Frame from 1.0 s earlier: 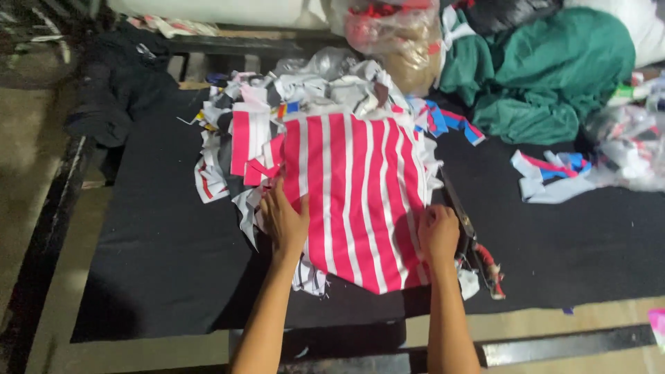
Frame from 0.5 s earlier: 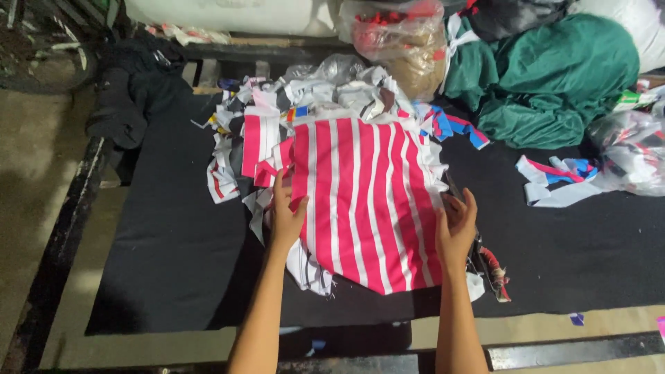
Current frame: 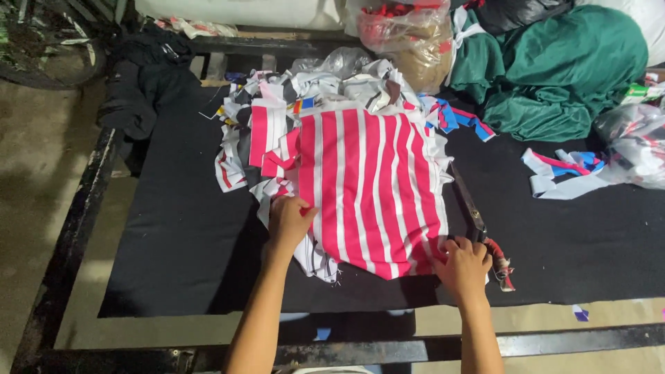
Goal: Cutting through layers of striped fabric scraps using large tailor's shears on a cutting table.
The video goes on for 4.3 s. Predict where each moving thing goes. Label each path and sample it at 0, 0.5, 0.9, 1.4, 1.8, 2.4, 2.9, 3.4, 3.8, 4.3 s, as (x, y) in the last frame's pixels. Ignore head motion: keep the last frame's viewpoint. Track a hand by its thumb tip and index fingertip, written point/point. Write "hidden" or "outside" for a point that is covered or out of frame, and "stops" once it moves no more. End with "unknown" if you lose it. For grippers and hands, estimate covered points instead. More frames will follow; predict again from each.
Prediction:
pink and white striped fabric: (371, 190) (374, 186) (372, 181) (371, 176) (375, 198) (368, 200) (377, 128) (376, 114) (373, 149) (376, 152)
left hand: (317, 211)/(307, 206) (317, 178)/(310, 181) (333, 195)/(324, 184) (333, 202)/(328, 195) (328, 236)/(319, 207) (296, 250)/(305, 220) (295, 76)/(294, 82) (291, 120)/(290, 114) (319, 183)/(312, 173) (338, 205)/(316, 181)
right hand: (432, 262)/(444, 249) (445, 229)/(452, 223) (440, 219)/(443, 224) (434, 217)/(438, 226) (440, 245)/(441, 244) (441, 267)/(437, 251) (492, 111)/(478, 116) (491, 120)/(507, 133) (468, 183)/(477, 181) (469, 211)/(480, 208)

